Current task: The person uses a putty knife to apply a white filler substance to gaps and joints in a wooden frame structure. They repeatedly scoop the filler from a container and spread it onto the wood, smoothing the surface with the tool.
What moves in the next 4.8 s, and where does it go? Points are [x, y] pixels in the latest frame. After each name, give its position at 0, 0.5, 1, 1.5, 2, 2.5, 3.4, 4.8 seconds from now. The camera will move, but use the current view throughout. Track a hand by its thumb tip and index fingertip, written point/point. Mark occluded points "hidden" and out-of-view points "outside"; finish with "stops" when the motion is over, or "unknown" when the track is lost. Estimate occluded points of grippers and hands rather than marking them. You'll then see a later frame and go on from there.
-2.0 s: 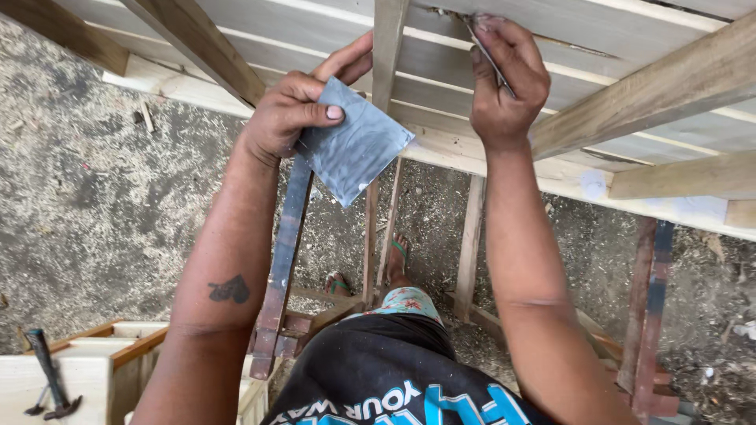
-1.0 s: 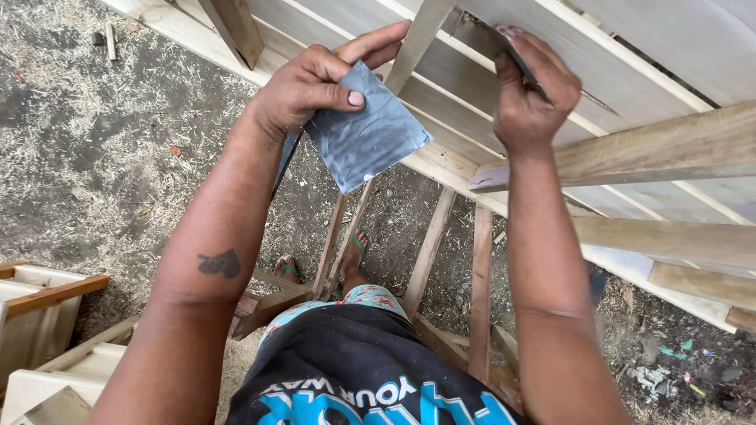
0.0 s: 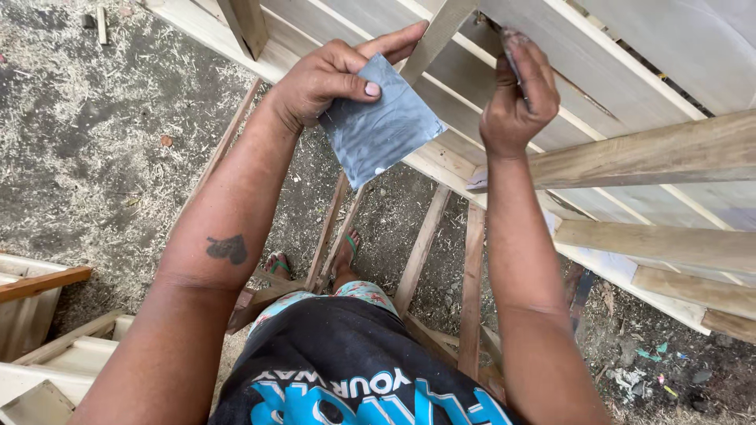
large square metal putty plate: [380, 123] [368, 133] [381, 131] [379, 106] [376, 124] [358, 131] [382, 95] [377, 150]
small dark metal putty scraper: [513, 61] [538, 110] [527, 71] [541, 74] [534, 94] [520, 63] [555, 40] [504, 10]
left hand: [366, 94]/[391, 90] [353, 95]/[364, 90] [364, 96]/[371, 88] [358, 85]/[377, 87] [357, 94]/[377, 91] [338, 92]/[345, 92] [361, 67]/[382, 59] [364, 123]/[383, 121]
right hand: [505, 51]/[511, 34] [528, 88]/[536, 75] [523, 54]/[529, 38] [523, 74]/[519, 55] [537, 82]/[533, 63] [523, 73]/[514, 45] [587, 76]/[573, 54] [520, 64]/[515, 26]

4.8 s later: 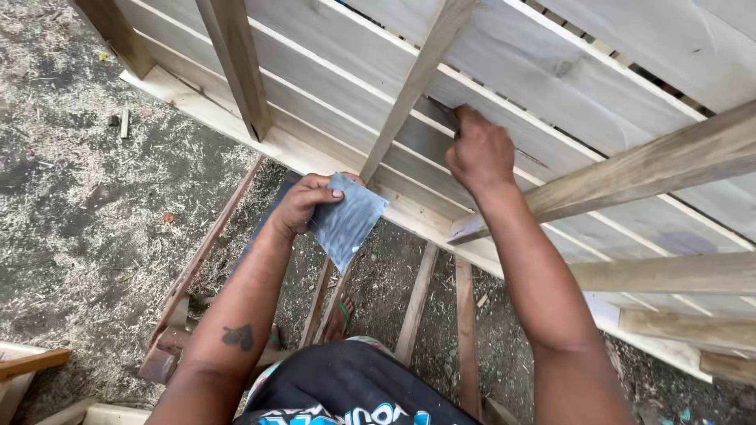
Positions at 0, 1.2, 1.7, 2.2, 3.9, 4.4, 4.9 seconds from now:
large square metal putty plate: [347, 220] outside outside outside outside outside outside
small dark metal putty scraper: [444, 113] outside outside outside outside outside outside
left hand: [336, 197]/[353, 196] outside outside outside outside outside outside
right hand: [461, 151]/[454, 125] outside outside outside outside outside outside

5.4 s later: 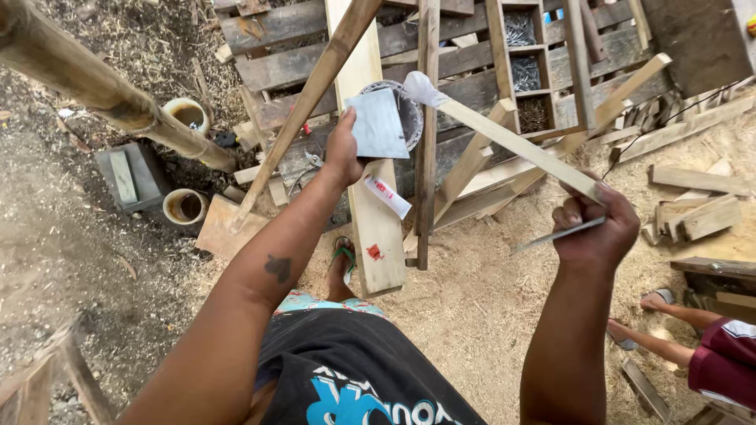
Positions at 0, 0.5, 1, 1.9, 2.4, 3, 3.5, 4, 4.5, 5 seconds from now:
large square metal putty plate: [378, 124] [387, 104] [391, 92] [361, 125] [291, 200] [258, 172] [245, 199] [263, 194] [346, 176] [334, 148]
small dark metal putty scraper: [558, 235] [528, 263] [576, 247] [670, 217] [458, 191] [426, 177] [410, 177] [401, 184] [392, 168] [376, 147]
flat wooden stirring stick: [508, 138] [479, 166] [524, 196] [529, 137] [450, 87] stops
left hand: [350, 108]/[367, 101] [361, 79]/[386, 82] [362, 73]/[389, 78] [330, 103]/[356, 103] [261, 191]/[281, 185] [217, 167]/[241, 156] [204, 192]/[228, 182] [221, 190]/[244, 180] [324, 195]/[326, 170] [320, 194]/[310, 171]
right hand: [602, 187]/[583, 169] [520, 225]/[517, 207] [583, 269]/[579, 247] [597, 167]/[591, 159] [471, 160]/[454, 165] [426, 184]/[422, 177] [414, 186]/[410, 178] [405, 190]/[402, 183] [408, 184]/[404, 171] [380, 171]/[375, 159]

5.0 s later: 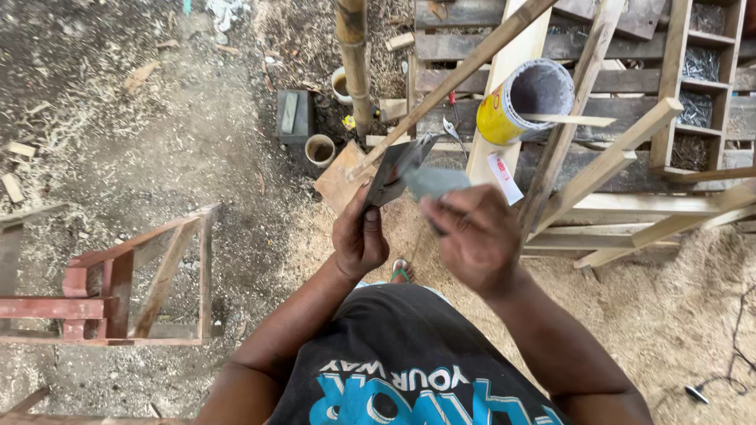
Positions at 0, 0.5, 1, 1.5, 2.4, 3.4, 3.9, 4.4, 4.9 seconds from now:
large square metal putty plate: [396, 171] [394, 159] [407, 165] [411, 137] [413, 139] [409, 119] [406, 121] [409, 104] [408, 118]
small dark metal putty scraper: [435, 185] [453, 147] [460, 171] [439, 176] [458, 164] [478, 117] [445, 144] [468, 109] [458, 146]
left hand: [371, 214]/[364, 190] [369, 208]/[361, 186] [382, 199]/[379, 170] [385, 188]/[376, 161] [380, 179]/[377, 154] [383, 166]/[378, 134] [377, 166]/[369, 138] [382, 162]/[373, 124] [393, 156]/[383, 116]
right hand: [434, 210]/[429, 199] [454, 180]/[455, 165] [449, 191]/[445, 174] [447, 201]/[431, 183] [456, 175]/[454, 162] [467, 149]/[466, 132] [458, 168]/[453, 159] [463, 142]/[461, 129] [454, 162]/[452, 156]

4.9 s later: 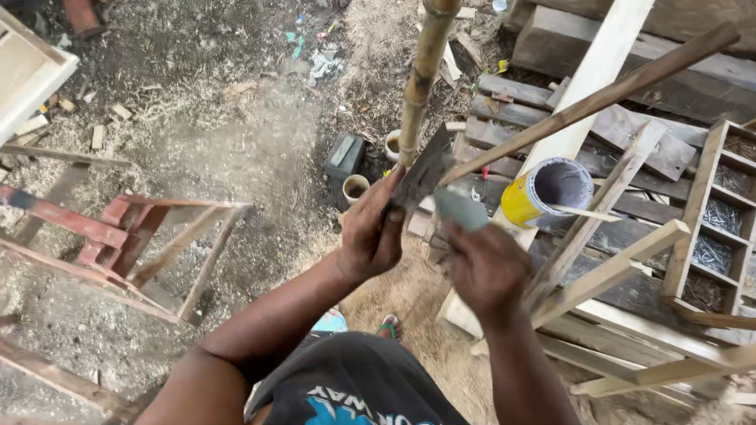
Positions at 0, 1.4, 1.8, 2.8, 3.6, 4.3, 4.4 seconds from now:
large square metal putty plate: [422, 172] outside outside outside outside outside outside
small dark metal putty scraper: [459, 210] outside outside outside outside outside outside
left hand: [399, 201]/[400, 165] outside outside outside outside outside outside
right hand: [452, 223]/[452, 217] outside outside outside outside outside outside

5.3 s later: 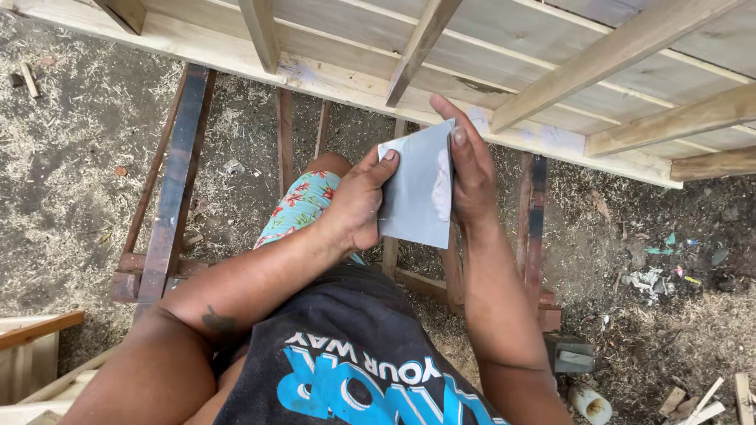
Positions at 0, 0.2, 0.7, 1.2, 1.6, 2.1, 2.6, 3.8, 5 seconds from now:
large square metal putty plate: [416, 184] [414, 173] [452, 197] [436, 146] [494, 190] [536, 229] [384, 201] outside outside
small dark metal putty scraper: [452, 171] [453, 171] [489, 190] [527, 211] [481, 259] [502, 260] [493, 285] outside [407, 41]
left hand: [395, 153]/[410, 148] [393, 139]/[412, 133] [435, 152]/[452, 149] [415, 123]/[431, 124] [479, 172]/[486, 166] [512, 230]/[538, 210] [372, 178]/[392, 178] outside outside
right hand: [462, 131]/[438, 100] [419, 172]/[469, 123] [513, 169]/[491, 133] [531, 230]/[544, 214] [479, 265]/[482, 246] [463, 259]/[479, 253] [525, 290]/[531, 266] outside [401, 41]/[419, 9]

